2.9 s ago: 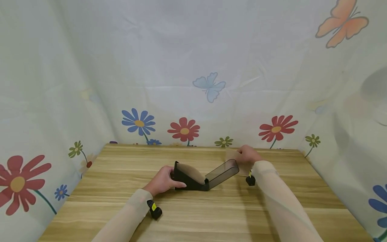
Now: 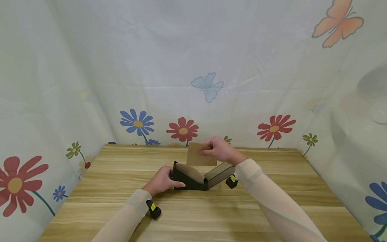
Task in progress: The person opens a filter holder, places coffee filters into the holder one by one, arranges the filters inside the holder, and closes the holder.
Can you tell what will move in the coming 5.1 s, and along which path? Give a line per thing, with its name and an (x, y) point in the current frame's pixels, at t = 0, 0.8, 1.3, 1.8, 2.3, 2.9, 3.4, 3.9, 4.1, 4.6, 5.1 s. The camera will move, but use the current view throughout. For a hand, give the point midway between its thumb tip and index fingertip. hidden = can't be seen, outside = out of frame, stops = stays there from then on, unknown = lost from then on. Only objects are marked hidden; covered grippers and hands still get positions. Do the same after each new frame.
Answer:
brown paper coffee filter: (201, 155) (197, 159) (194, 162) (192, 165) (190, 168) (189, 170) (189, 172) stops
right hand: (204, 154) (202, 160) (198, 163) (199, 162) (197, 166) (197, 170) (197, 173) (196, 175) (194, 178) (191, 180) (191, 177)

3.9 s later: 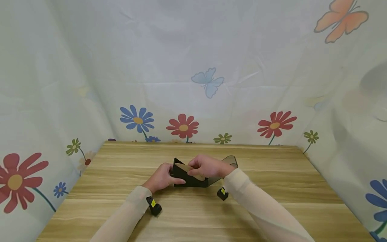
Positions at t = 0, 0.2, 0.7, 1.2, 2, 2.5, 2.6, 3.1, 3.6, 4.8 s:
right hand: (195, 172) (193, 175) (191, 177) (191, 174) (211, 161) (229, 159) (232, 159) (235, 161) (228, 158) (192, 155)

